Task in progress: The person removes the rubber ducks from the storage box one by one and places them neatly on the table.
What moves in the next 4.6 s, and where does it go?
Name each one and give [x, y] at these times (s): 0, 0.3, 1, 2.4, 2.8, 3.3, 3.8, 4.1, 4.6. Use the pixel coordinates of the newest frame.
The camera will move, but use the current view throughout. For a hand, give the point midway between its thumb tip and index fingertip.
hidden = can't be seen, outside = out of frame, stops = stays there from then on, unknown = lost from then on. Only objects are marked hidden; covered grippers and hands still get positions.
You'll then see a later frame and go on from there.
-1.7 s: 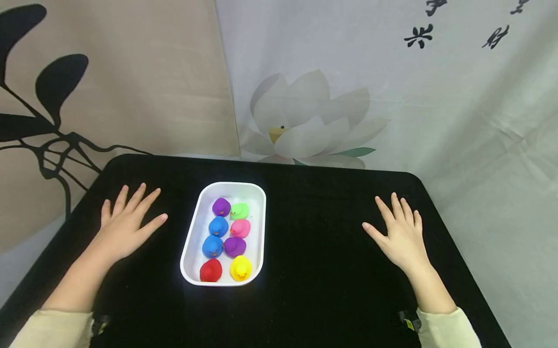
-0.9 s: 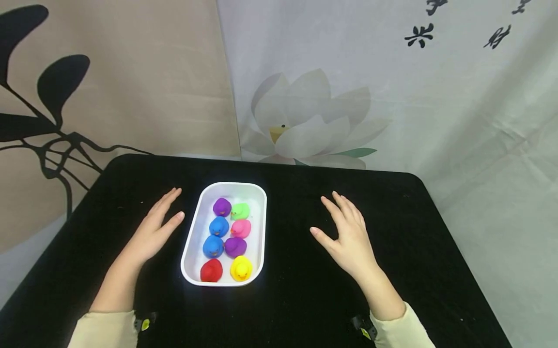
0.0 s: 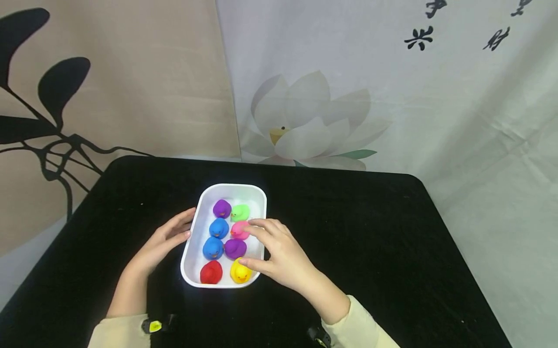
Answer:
red rubber duck: [211, 273] [211, 273] [211, 273] [211, 273] [213, 270] [219, 260] [239, 240] [255, 229] [273, 218]
right hand: [235, 245] [220, 252] [205, 269] [201, 274] [202, 270] [210, 260] [232, 241] [249, 229] [268, 217]

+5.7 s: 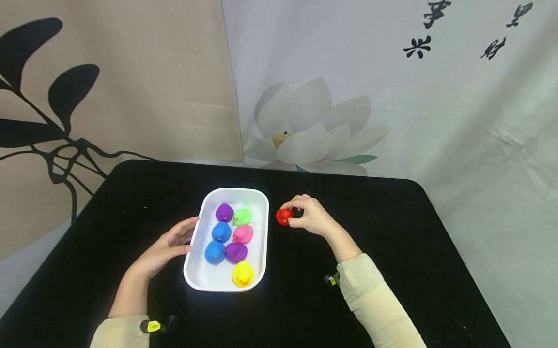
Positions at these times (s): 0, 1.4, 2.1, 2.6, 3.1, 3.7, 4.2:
right hand: [280, 216] [280, 218] [269, 220] [253, 240] [242, 259] [235, 272] [236, 275]

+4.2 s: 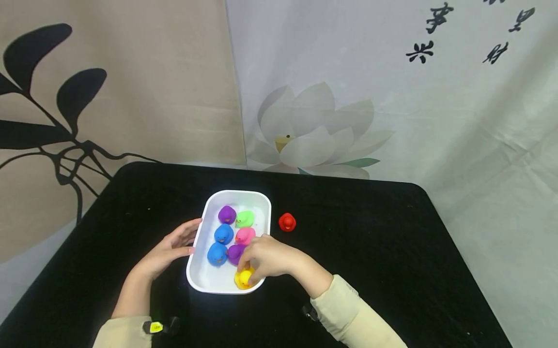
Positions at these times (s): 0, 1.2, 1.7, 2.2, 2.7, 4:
yellow rubber duck: [245, 277] [242, 261] [251, 245] [271, 231] [290, 221] [307, 224]
right hand: [238, 277] [237, 262] [248, 246] [267, 232] [288, 222] [304, 223]

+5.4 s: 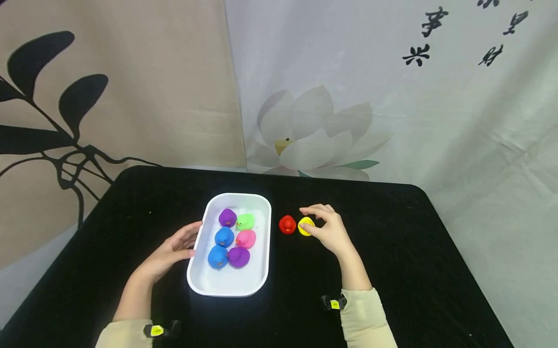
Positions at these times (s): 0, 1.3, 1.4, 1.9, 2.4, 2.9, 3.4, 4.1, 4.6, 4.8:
blue rubber duck: [218, 257] [218, 257] [218, 257] [218, 257] [217, 258] [217, 258] [217, 258] [219, 249] [238, 239] [248, 234]
right hand: [295, 218] [232, 250] [229, 253] [213, 258] [210, 257] [209, 258] [208, 257] [210, 249] [229, 238] [240, 235]

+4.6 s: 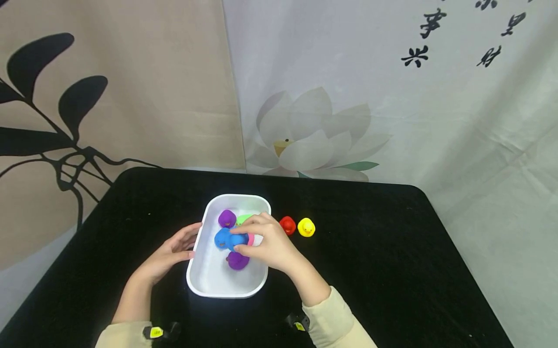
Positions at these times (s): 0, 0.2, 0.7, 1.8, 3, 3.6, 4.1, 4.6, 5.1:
blue rubber duck: [237, 240] [247, 235] [275, 226] [317, 224] [326, 228] stops
right hand: [229, 240] [240, 236] [268, 226] [310, 224] [320, 226] [320, 228] [321, 225] [312, 219] [282, 225]

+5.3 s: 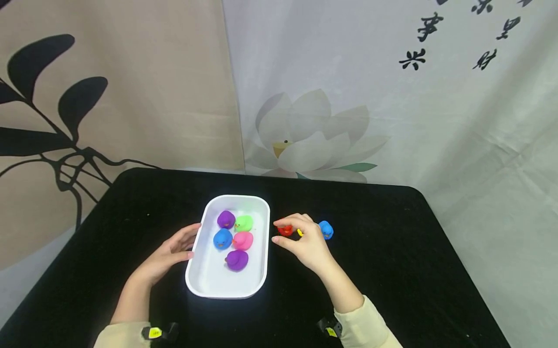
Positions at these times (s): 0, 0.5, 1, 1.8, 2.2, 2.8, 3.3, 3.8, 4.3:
purple rubber duck: [237, 260] [237, 260] [237, 260] [236, 259] [236, 259] [237, 255] [241, 248] [251, 240] [271, 232]
right hand: [269, 231] [242, 245] [226, 253] [224, 258] [224, 258] [224, 254] [229, 248] [241, 241] [263, 233]

